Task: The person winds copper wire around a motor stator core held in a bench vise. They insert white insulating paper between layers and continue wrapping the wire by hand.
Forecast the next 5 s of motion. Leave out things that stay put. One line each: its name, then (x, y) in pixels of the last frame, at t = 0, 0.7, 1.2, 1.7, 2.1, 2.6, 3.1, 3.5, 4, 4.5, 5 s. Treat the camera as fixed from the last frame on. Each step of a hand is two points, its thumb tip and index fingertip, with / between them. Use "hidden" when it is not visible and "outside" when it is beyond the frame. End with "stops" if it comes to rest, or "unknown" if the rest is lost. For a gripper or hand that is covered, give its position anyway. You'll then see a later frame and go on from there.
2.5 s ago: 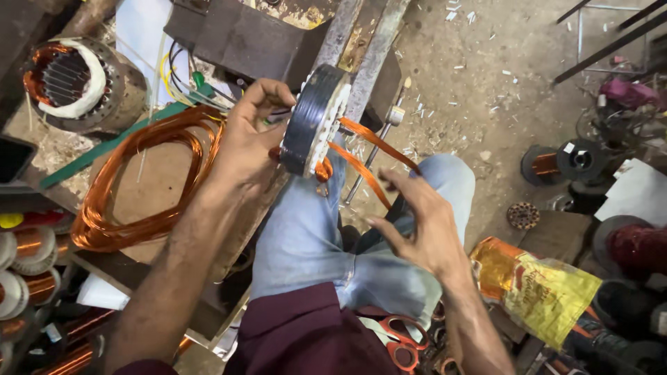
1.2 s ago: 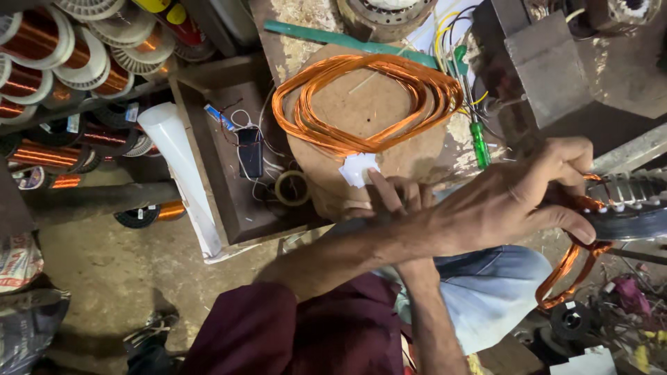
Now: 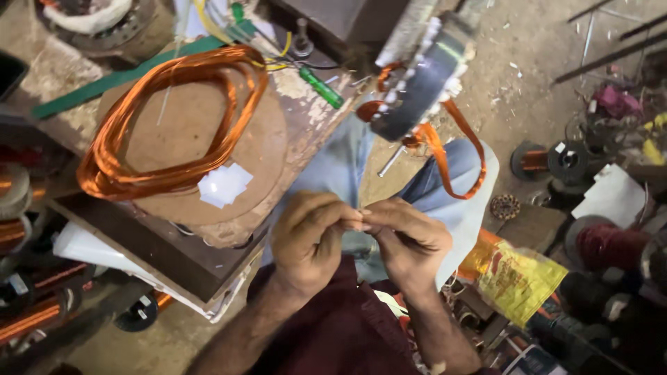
small white insulating paper piece: (361, 217) (442, 174) (438, 92) hidden hidden hidden hidden hidden hidden hidden hidden
small white insulating paper piece: hidden hidden hidden hidden hidden (328, 192) (359, 207) (379, 207) (437, 112) (426, 104) hidden
left hand: (344, 208)/(351, 205) (374, 175)/(349, 131) (416, 155)/(351, 31) (412, 146)/(341, 40) (383, 134)/(290, 86) (324, 204)/(311, 177) (344, 205)/(352, 196) (374, 205)/(375, 196) (406, 157)/(360, 89) (379, 128)/(344, 97) (392, 166)/(359, 141)
right hand: (373, 222)/(369, 214) (463, 174)/(462, 164) (437, 97)/(448, 74) (465, 151)/(480, 143) (260, 218)/(239, 187) (347, 196)/(348, 179) (368, 214)/(367, 204) (386, 214)/(382, 203) (450, 128)/(457, 112) (430, 118)/(440, 97) (525, 153)/(531, 129)

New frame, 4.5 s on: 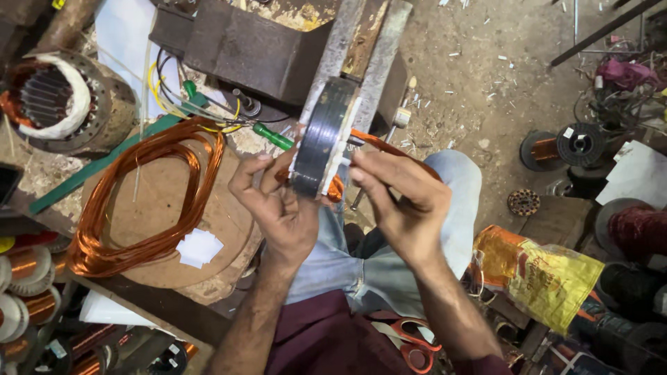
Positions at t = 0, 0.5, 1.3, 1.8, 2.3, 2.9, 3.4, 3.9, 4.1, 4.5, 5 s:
small copper wire coil: (388, 149) (388, 149) (388, 220) (386, 197) (393, 188) (418, 198) (396, 155) (368, 136) (365, 130) (367, 133) (359, 133)
left hand: (312, 182)/(267, 160) (338, 214)/(295, 197) (398, 295)/(380, 290) (342, 234)/(343, 214) (316, 224)/(288, 194) (350, 161)/(288, 168) (255, 152)/(281, 146) (283, 139)/(291, 132) (263, 128)/(271, 120) (271, 133)/(303, 126) (291, 152)/(298, 137)
right hand: (354, 171)/(359, 150) (472, 188)/(468, 166) (433, 216)/(440, 210) (482, 235)/(497, 217) (381, 246)/(398, 226) (503, 245)/(477, 181) (370, 210)/(341, 166) (373, 184)/(372, 163) (371, 181)/(367, 165) (356, 178)/(357, 165) (350, 179)/(350, 167)

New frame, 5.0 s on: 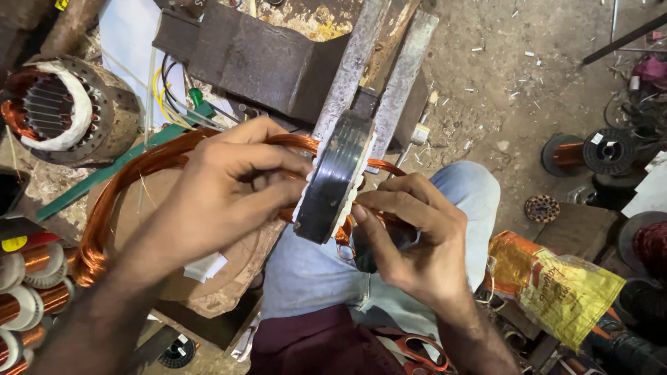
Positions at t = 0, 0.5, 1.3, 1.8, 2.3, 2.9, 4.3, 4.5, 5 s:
small copper wire coil: (373, 167) (378, 172) (374, 221) (373, 207) (372, 210) (367, 201) (391, 167) (398, 168) (367, 207)
left hand: (301, 187)/(308, 171) (283, 184)/(304, 178) (329, 177)/(328, 161) (319, 185)/(327, 169) (316, 162)/(317, 142) (288, 153)/(320, 149) (295, 185)/(339, 189) (315, 178)/(328, 180) (315, 174)/(326, 171)
right hand: (362, 213)/(363, 202) (381, 228)/(381, 213) (382, 188)/(379, 173) (388, 186)/(388, 165) (383, 189)/(382, 170) (382, 175)/(398, 155) (368, 194)/(383, 176) (380, 204)/(411, 175) (388, 206)/(385, 181)

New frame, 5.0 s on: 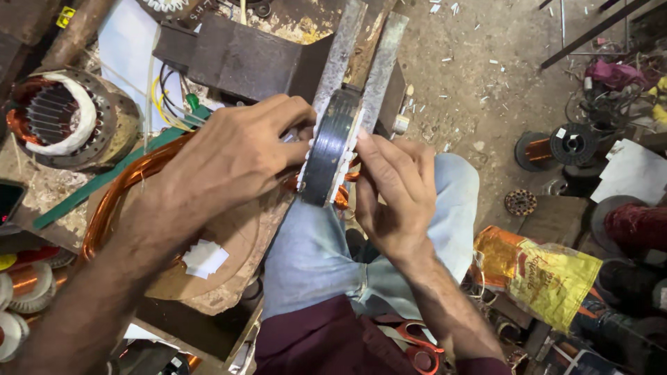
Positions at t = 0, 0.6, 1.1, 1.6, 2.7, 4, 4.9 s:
small copper wire coil: (349, 172) (360, 152) (364, 149) (367, 150) (310, 131) stops
small white insulating paper piece: hidden hidden hidden hidden hidden (233, 261) (322, 250)
left hand: (300, 149)/(309, 147) (291, 165)/(298, 150) (303, 177)/(310, 160) (309, 168)/(314, 150) (251, 202)/(260, 178) (231, 285)/(215, 257) (304, 249)/(312, 242)
right hand: (369, 175)/(364, 145) (358, 176)/(359, 168) (352, 183)/(353, 167) (356, 180)/(365, 167) (357, 198)/(359, 187) (251, 259)/(245, 248) (333, 252)/(330, 245)

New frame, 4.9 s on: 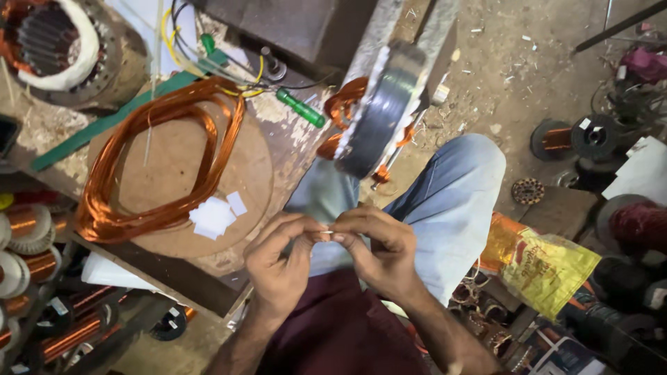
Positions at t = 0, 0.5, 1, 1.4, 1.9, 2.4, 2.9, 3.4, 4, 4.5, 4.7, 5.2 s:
small copper wire coil: (346, 102) (346, 102) (346, 102) (346, 102) (400, 140) (393, 143) (393, 145) (391, 142) (387, 138) (392, 135) (393, 135) (348, 98)
small white insulating paper piece: (326, 231) (397, 146) (382, 147) (376, 147) hidden hidden hidden hidden hidden hidden hidden hidden
left hand: (308, 228)/(318, 222) (335, 111)/(314, 61) (336, 113)/(340, 91) (327, 102)/(323, 85) (353, 117)/(365, 95) (354, 122)/(374, 90) (357, 117)/(374, 92) (355, 126)/(371, 105) (359, 96)/(354, 83) (360, 110)/(369, 85) (356, 94)/(358, 82) (358, 84)/(352, 63)
right hand: (337, 234)/(336, 227) (415, 163)/(422, 146) (389, 172)/(399, 140) (388, 169)/(387, 148) (418, 129)/(411, 106) (405, 125)/(415, 108) (404, 130)/(416, 112) (405, 135)/(410, 109) (403, 125)/(406, 101) (410, 124)/(411, 101) (409, 108)/(414, 96) (410, 113)/(413, 102)

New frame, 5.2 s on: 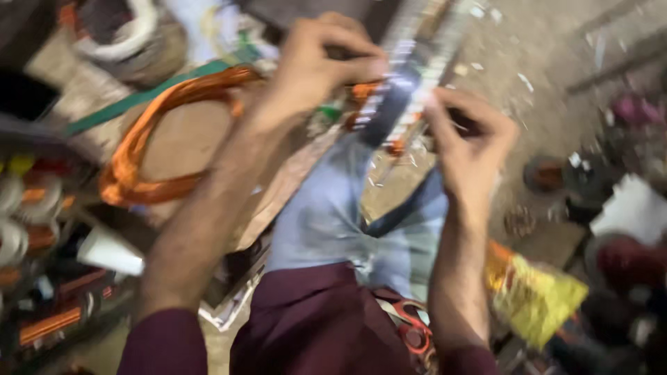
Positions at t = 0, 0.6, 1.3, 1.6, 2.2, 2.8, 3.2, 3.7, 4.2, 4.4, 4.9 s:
small white insulating paper piece: hidden (232, 189) (347, 213) (349, 212) (439, 101) (434, 83) (434, 79) (431, 85) hidden hidden hidden
metal vise handle rod: (401, 160) (401, 160) (401, 160) (401, 160) (401, 160) (401, 160) (401, 160) (401, 160) (401, 160) (441, 119) (440, 115)
left hand: (386, 71)/(382, 52) (208, 192)/(210, 183) (323, 210)/(330, 202) (334, 211)/(338, 200) (366, 72)/(359, 35) (394, 62)/(393, 43) (394, 65)/(398, 44) (392, 63)/(389, 47) (382, 71)/(384, 56) (381, 59)/(377, 40) (400, 155)/(396, 118)
right hand: (429, 104)/(433, 95) (265, 212)/(246, 195) (354, 221)/(355, 206) (356, 223)/(356, 208) (446, 125)/(460, 112) (437, 98)/(446, 80) (439, 96)/(447, 80) (437, 88)/(440, 81) (458, 109)/(452, 120) (409, 142)/(389, 151) (421, 97)/(420, 87)

